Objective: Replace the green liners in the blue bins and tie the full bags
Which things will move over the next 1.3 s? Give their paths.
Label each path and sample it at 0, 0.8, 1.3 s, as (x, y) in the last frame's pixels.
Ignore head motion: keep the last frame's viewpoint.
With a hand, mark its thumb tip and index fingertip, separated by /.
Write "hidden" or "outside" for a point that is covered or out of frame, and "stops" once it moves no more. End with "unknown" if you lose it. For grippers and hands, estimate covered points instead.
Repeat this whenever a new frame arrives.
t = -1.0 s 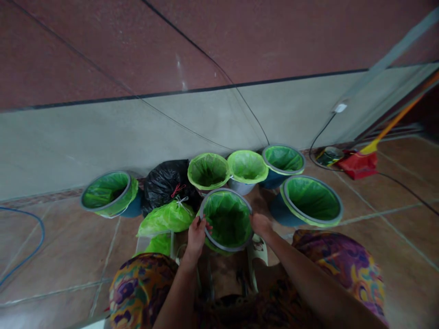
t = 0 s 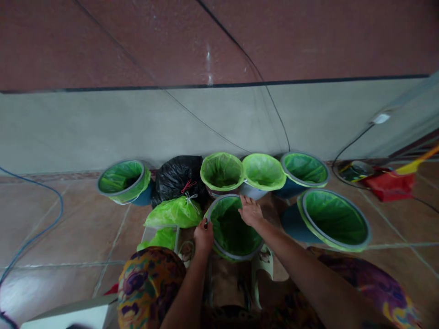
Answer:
left hand: (211, 222)/(210, 219) (210, 225)/(207, 224) (211, 236)/(214, 238)
right hand: (241, 210)/(242, 196) (245, 215)/(241, 199) (227, 259)/(225, 253)

